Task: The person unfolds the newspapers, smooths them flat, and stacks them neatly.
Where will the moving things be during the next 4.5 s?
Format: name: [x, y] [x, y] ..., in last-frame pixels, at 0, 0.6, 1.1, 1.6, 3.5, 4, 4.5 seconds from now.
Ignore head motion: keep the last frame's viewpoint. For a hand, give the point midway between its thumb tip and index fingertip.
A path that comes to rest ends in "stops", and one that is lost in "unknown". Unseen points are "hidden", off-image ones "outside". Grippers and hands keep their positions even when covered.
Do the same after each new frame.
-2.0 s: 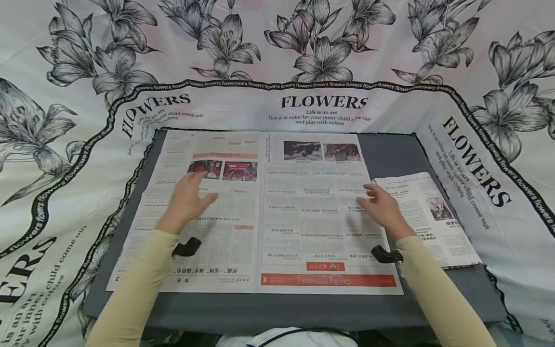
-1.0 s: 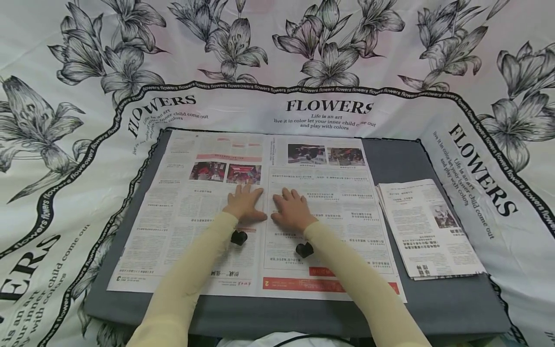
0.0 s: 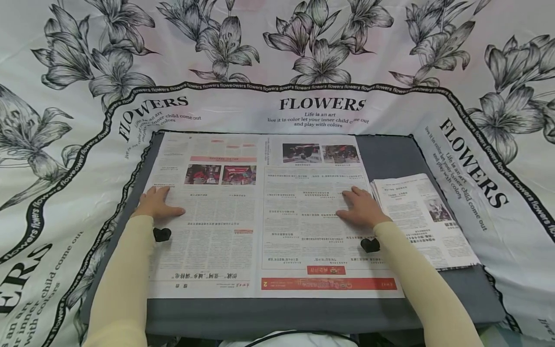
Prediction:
newspaper with red masthead and flower photo spread: [423, 221] [423, 221] [423, 221] [423, 221] [424, 218] [396, 177] [310, 184]
right hand: [344, 201] [350, 202] [350, 202] [351, 202] [454, 229] [427, 191] [345, 192]

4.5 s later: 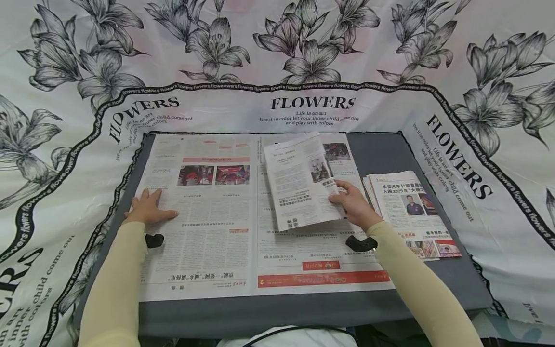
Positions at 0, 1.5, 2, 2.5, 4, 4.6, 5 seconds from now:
newspaper with red masthead and flower photo spread: [303, 182] [271, 200] [271, 201] [271, 198] [273, 198] [276, 200] [293, 196]
right hand: [337, 188] [303, 209] [313, 202] [262, 219] [257, 216] [299, 194] [333, 197]

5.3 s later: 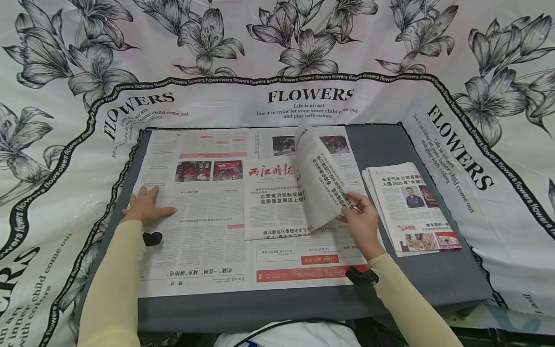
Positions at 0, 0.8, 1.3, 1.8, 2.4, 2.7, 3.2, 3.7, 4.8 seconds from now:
newspaper with red masthead and flower photo spread: [301, 191] [306, 196] [306, 196] [305, 196] [307, 196] [306, 194] [307, 196] [295, 213] [278, 208]
right hand: [348, 199] [363, 213] [369, 216] [378, 217] [357, 215] [335, 216] [329, 218] [328, 217] [322, 176]

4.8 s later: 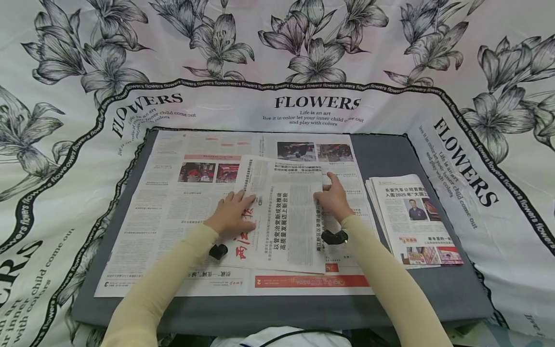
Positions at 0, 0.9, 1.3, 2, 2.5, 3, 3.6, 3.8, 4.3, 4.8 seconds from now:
right hand: [326, 183] [278, 206] [277, 207] [273, 210] [235, 250] [236, 251] [235, 254] [236, 253] [240, 252] [238, 248]

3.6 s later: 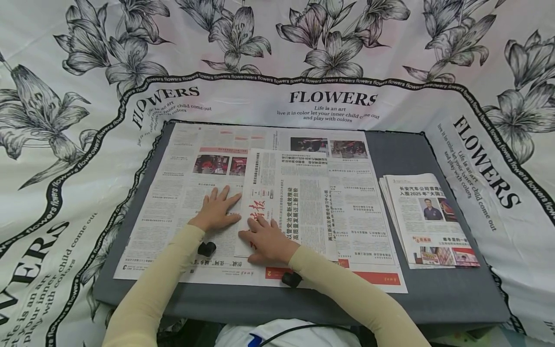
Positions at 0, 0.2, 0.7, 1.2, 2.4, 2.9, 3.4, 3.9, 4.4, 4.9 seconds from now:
right hand: [247, 246] [248, 245] [252, 244] [250, 240] [243, 240] [242, 239] [247, 233] [247, 239] [248, 242] [252, 225]

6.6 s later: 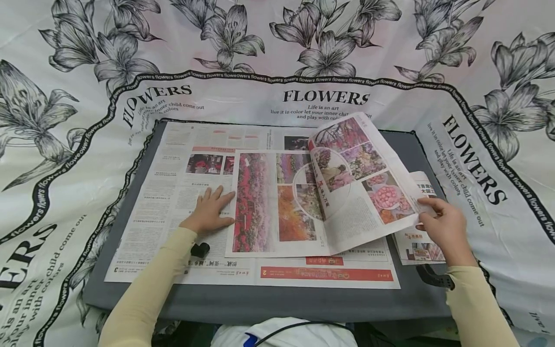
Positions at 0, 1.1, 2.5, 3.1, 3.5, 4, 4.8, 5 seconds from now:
newspaper with red masthead and flower photo spread: [321, 193] [315, 200] [303, 196] [300, 198] [299, 198] [284, 209] [271, 215] [271, 207]
right hand: [423, 207] [417, 237] [370, 205] [343, 209] [339, 210] [331, 211] [318, 195] [320, 186]

